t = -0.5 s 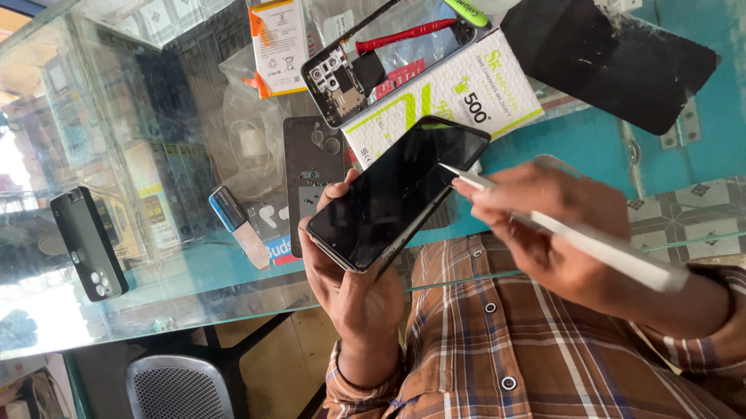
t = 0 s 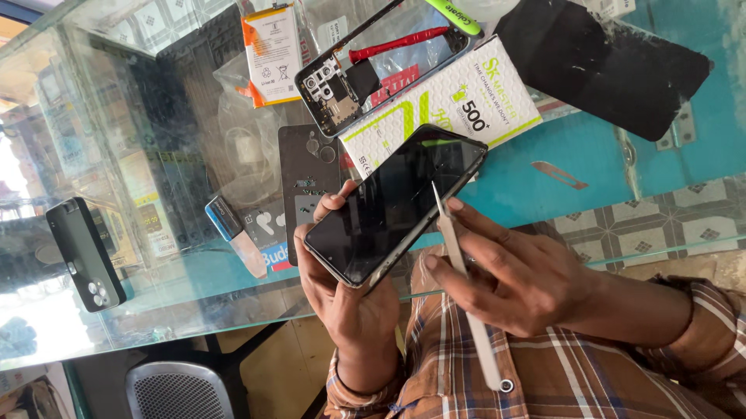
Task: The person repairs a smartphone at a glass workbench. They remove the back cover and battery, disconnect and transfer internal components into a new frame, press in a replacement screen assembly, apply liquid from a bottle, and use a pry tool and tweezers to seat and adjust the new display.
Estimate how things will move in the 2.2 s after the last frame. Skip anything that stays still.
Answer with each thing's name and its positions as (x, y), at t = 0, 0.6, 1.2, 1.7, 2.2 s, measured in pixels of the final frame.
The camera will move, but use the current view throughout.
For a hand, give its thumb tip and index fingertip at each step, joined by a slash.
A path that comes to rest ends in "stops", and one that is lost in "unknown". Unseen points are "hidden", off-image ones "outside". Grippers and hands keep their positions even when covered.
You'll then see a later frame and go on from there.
silver metal tweezers: (465, 286) (609, 94) stops
black smartphone body frame: (397, 211) (389, 224) (418, 234) (393, 210) (379, 219)
black phone screen panel: (394, 204) (385, 216) (416, 226) (407, 176) (428, 139)
left hand: (361, 265)/(324, 219) (308, 281)/(309, 220) (341, 278)/(335, 200) (377, 223)/(312, 139) (351, 246)/(297, 148)
right hand: (447, 265)/(434, 259) (610, 115)/(642, 96) (475, 275)/(421, 204) (469, 235)/(414, 166) (488, 208)/(434, 129)

